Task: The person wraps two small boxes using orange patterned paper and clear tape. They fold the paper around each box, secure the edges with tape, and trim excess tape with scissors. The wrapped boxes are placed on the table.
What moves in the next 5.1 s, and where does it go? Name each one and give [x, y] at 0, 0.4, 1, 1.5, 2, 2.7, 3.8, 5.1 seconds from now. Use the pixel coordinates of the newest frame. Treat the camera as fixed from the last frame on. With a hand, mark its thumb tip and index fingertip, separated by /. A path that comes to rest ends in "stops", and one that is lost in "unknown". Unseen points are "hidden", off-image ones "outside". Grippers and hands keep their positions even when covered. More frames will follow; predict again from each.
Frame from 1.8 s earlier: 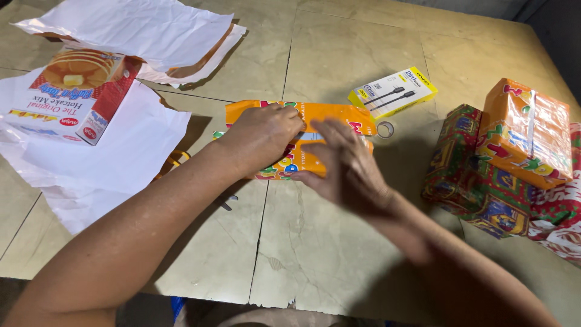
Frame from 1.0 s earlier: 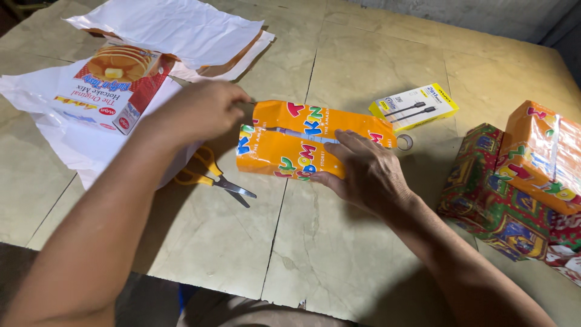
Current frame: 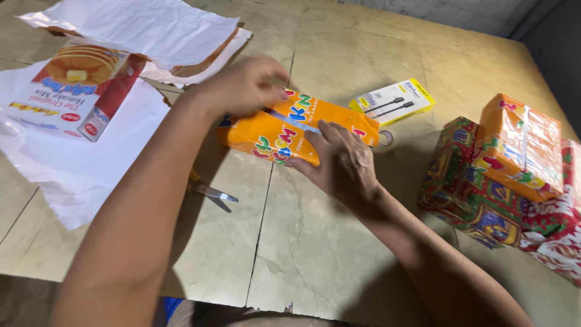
roll of clear tape: [385, 138] [385, 138] [385, 138] [385, 138] [385, 138] [401, 138] [354, 95] [308, 120]
left hand: [275, 100]/[279, 76] [292, 173]/[301, 122] [291, 162]/[301, 123] [293, 165]/[299, 126] [292, 164]/[298, 124] [294, 165]/[303, 124] [293, 163]/[304, 116] [291, 139]/[288, 124]
right hand: [290, 167]/[309, 135] [296, 163]/[307, 132] [354, 126]/[357, 104] [405, 124]/[401, 117] [386, 141]/[396, 119] [402, 141]/[387, 121] [353, 104]/[339, 60] [323, 112]/[303, 115]

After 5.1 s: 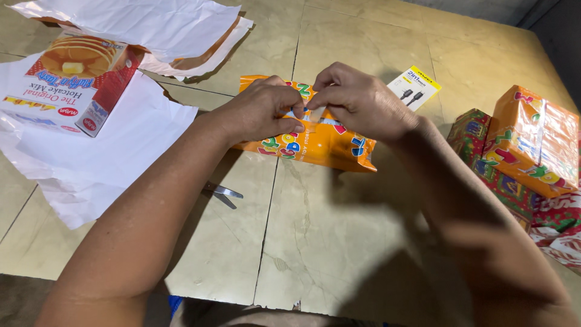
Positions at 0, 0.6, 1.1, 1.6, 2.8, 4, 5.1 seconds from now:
left hand: [299, 131]/[295, 116] [302, 130]/[284, 120] [301, 131]/[287, 119] [300, 130]/[289, 117] [294, 133]/[309, 129] [292, 132]/[309, 134] [293, 132]/[309, 135]
right hand: [332, 103]/[312, 105] [323, 111]/[311, 109] [326, 121]/[309, 108] [314, 118]/[304, 112] [325, 124]/[304, 89] [324, 94]/[314, 91] [325, 95]/[316, 89]

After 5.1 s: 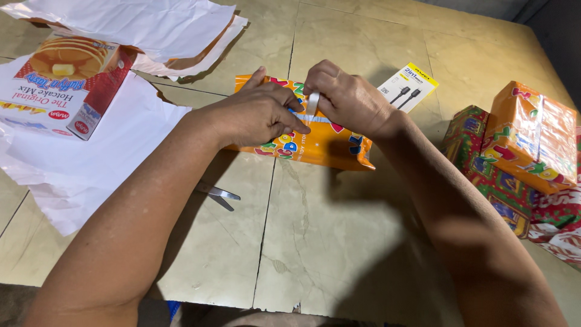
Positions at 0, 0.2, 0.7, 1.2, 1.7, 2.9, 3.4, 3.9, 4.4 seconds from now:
roll of clear tape: [312, 104] [312, 102] [313, 96] [313, 90] [316, 87] [315, 89] [315, 91] [320, 88] [314, 95]
left hand: [288, 133]/[304, 136] [286, 133]/[303, 137] [287, 133]/[303, 137] [287, 134]/[301, 139] [285, 135]/[302, 138] [285, 133]/[302, 135] [286, 130]/[302, 133] [293, 127]/[304, 111] [245, 66]/[248, 59]
right hand: [320, 95]/[310, 90] [318, 93]/[309, 87] [316, 91]/[314, 87] [318, 81]/[312, 72] [322, 77]/[314, 68] [325, 80]/[314, 72] [324, 81]/[313, 72] [331, 86]/[316, 64] [350, 90]/[345, 66]

